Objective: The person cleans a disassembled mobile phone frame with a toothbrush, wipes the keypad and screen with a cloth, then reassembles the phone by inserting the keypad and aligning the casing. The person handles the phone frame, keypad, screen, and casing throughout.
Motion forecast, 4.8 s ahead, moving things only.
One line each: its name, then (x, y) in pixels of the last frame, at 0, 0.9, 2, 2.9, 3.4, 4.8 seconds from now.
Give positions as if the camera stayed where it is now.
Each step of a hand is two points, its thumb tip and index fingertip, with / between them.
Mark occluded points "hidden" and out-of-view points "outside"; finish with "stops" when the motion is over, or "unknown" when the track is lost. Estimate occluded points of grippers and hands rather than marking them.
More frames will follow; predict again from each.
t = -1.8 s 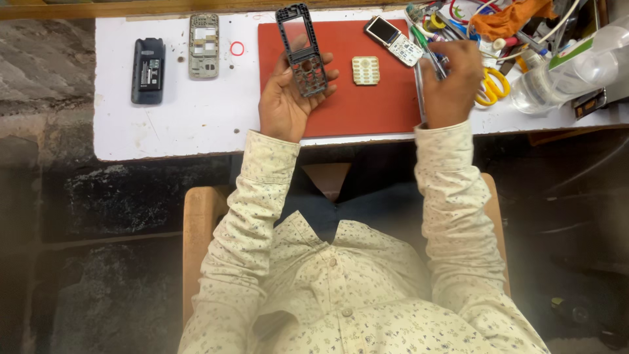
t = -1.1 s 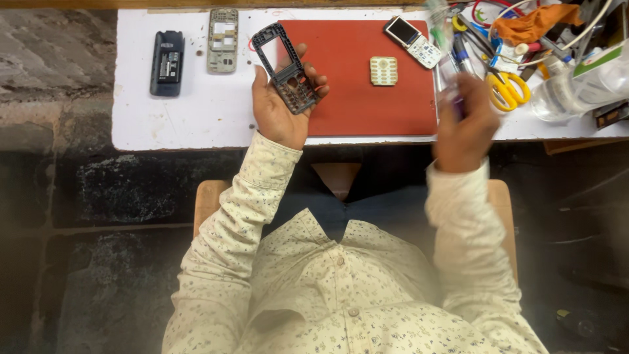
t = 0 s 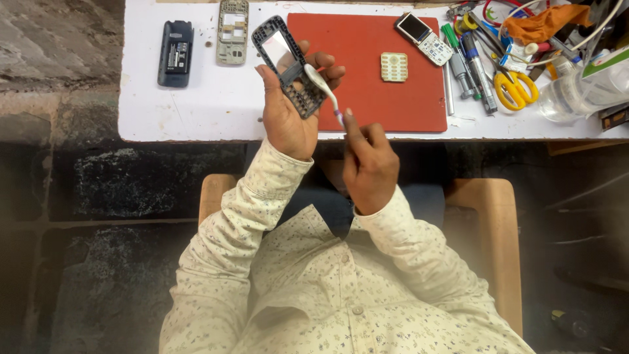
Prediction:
black phone front casing: (290, 70) (271, 63) (264, 61) (263, 62) (272, 66) (263, 62)
white and purple toothbrush: (339, 116) (327, 139) (329, 142) (310, 142) (311, 141) (336, 133)
left hand: (256, 71)/(307, 46) (233, 62)/(289, 43) (226, 68)/(288, 42) (224, 68)/(285, 44) (234, 75)/(293, 48) (225, 69)/(287, 40)
right hand: (351, 143)/(344, 112) (347, 161)/(335, 131) (347, 168)/(333, 139) (331, 166)/(319, 138) (327, 163)/(317, 133) (351, 163)/(336, 132)

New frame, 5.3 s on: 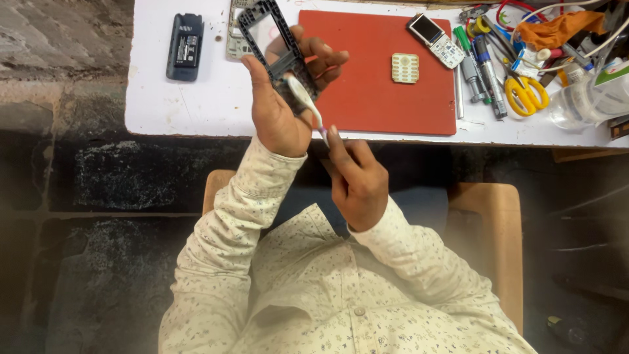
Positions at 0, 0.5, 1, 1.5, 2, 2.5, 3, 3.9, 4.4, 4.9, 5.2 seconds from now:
black phone front casing: (279, 60) (267, 54) (266, 58) (269, 56) (260, 51) (285, 55) (324, 111) (299, 56) (319, 69) (324, 71) (325, 72)
white and purple toothbrush: (323, 133) (313, 136) (322, 140) (335, 133) (343, 143) (343, 130) (358, 170) (520, 59) (511, 60) stops
cream rubber keypad: (405, 68) (405, 68) (405, 68) (405, 68) (405, 68) (405, 68) (405, 68) (405, 68) (403, 69) (391, 87) (342, 99)
left hand: (244, 64)/(304, 41) (231, 61)/(293, 36) (229, 62)/(288, 37) (233, 61)/(294, 38) (218, 60)/(284, 29) (248, 55)/(310, 42) (335, 149)/(340, 91) (265, 47)/(319, 38) (289, 52)/(330, 43) (296, 53)/(333, 45) (296, 55)/(331, 45)
right hand: (342, 160)/(331, 127) (333, 163)/(321, 132) (332, 163)/(327, 132) (343, 157)/(340, 125) (355, 165)/(350, 141) (351, 150)/(353, 127) (390, 179)/(377, 170) (528, 80)/(531, 67) (391, 85)/(397, 59) (400, 81)/(406, 61) (354, 94)/(360, 76)

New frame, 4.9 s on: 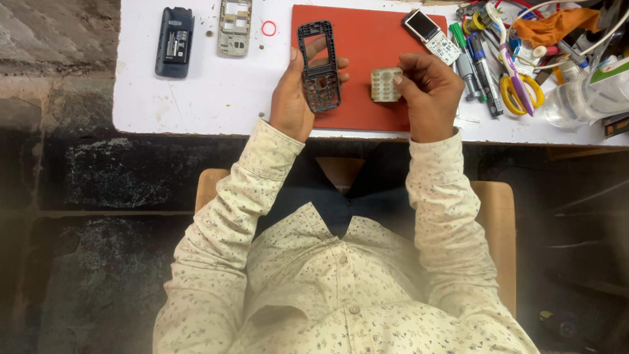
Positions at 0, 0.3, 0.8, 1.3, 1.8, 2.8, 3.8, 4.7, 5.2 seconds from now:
black phone front casing: (318, 68) (320, 70) (320, 70) (319, 69) (337, 59) (319, 71) (318, 69) (333, 74) (332, 66)
cream rubber keypad: (386, 85) (336, 97) (326, 95) (325, 91) (337, 83) (331, 92) (329, 92) (329, 90) (334, 109)
left hand: (289, 49)/(328, 41) (290, 51)/(326, 41) (294, 51)/(327, 40) (289, 51)/(326, 36) (328, 69)/(331, 55) (340, 77)/(326, 63) (334, 73)/(321, 41) (341, 85)/(334, 45) (338, 87)/(335, 48)
right hand: (396, 78)/(401, 58) (349, 91)/(355, 73) (336, 88)/(341, 66) (335, 94)/(352, 71) (345, 86)/(358, 71) (345, 90)/(344, 84) (343, 95)/(348, 84) (325, 112)/(354, 51) (316, 132)/(335, 70)

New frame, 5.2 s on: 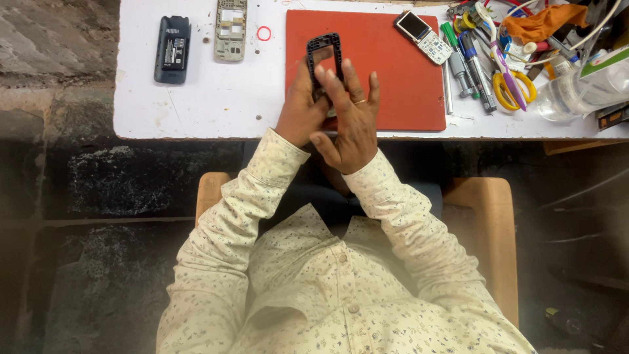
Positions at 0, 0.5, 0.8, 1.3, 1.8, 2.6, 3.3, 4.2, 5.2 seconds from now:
black phone front casing: (325, 67) (327, 74) (322, 73) (310, 66) stops
cream rubber keypad: (330, 110) (328, 99) (326, 98) (317, 90) (315, 90) (309, 92) stops
phone circuit board with screen: (424, 37) (424, 37) (424, 37) (413, 32) (408, 58) (371, 91) (348, 106) (337, 123) (351, 116)
left hand: (334, 89)/(330, 50) (338, 83)/(330, 50) (336, 83)/(325, 48) (316, 70)/(310, 40) (303, 58)/(310, 35) (329, 69)/(290, 23) (356, 99)/(340, 68) (343, 78)/(333, 90) (351, 88)/(348, 88)
right hand: (313, 133)/(330, 72) (360, 103)/(379, 52) (357, 83)/(365, 62) (402, 42)/(421, 6) (396, 61)/(407, 32) (375, 93)/(379, 61) (356, 105)/(355, 81) (344, 125)/(342, 97) (360, 118)/(358, 88)

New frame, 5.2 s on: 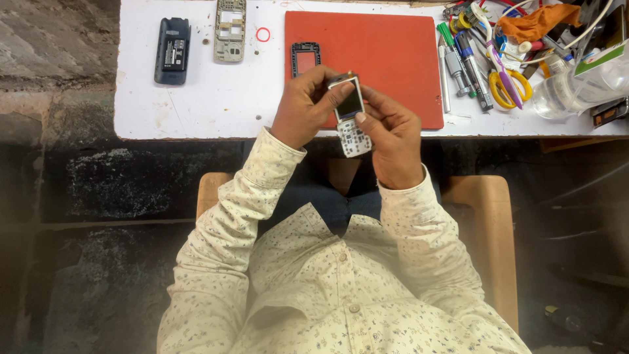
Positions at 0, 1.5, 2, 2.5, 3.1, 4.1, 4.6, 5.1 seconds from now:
phone circuit board with screen: (350, 115) (376, 97) (334, 92) (337, 92) (343, 91) (342, 123) (346, 96) (343, 120)
orange cloth: (539, 22) (539, 22) (539, 22) (540, 24) (368, 81) (353, 83) (362, 99) (353, 80)
left hand: (350, 87)/(347, 87) (344, 88)/(325, 60) (331, 82)/(342, 77) (326, 81)/(346, 70) (343, 87)/(354, 78) (348, 111)/(357, 84) (343, 113)/(357, 71) (353, 107)/(359, 88)
right hand: (358, 117)/(356, 88) (388, 94)/(388, 76) (482, 31)/(505, 16) outside (363, 115)/(357, 111) (351, 76)/(349, 64) (346, 99)/(346, 58) (350, 73)/(347, 64)

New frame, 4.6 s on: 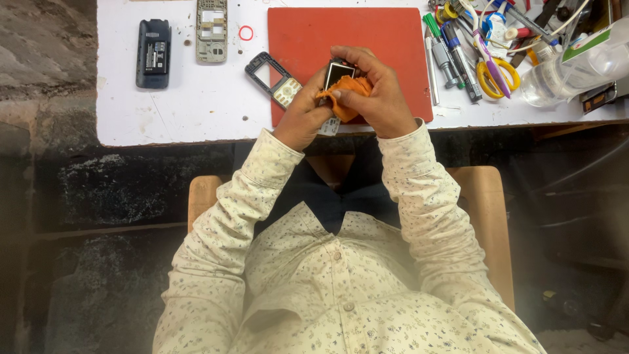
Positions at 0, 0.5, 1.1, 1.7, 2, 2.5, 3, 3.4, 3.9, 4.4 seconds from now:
phone circuit board with screen: (335, 92) (333, 117) (331, 110) (332, 118) (335, 90) (335, 90) (334, 119) (332, 116) (331, 118) (333, 103)
orange cloth: (349, 95) (339, 76) (338, 76) (341, 92) (347, 95) (348, 97) (340, 90) (334, 77) (333, 80) (347, 85)
left hand: (332, 110)/(344, 66) (343, 103)/(347, 84) (340, 103)/(345, 75) (335, 107)/(342, 67) (341, 106)/(348, 66) (341, 108)/(347, 70) (341, 106)/(345, 69) (344, 101)/(351, 94) (342, 102)/(352, 93) (341, 103)/(346, 69)
right hand: (334, 95)/(333, 53) (337, 69)/(334, 59) (340, 71)/(332, 58) (329, 91)/(332, 62) (341, 92)/(337, 59) (339, 99)/(336, 60) (324, 99)/(329, 63) (334, 68)/(327, 58) (330, 78)/(330, 59) (345, 81)/(335, 58)

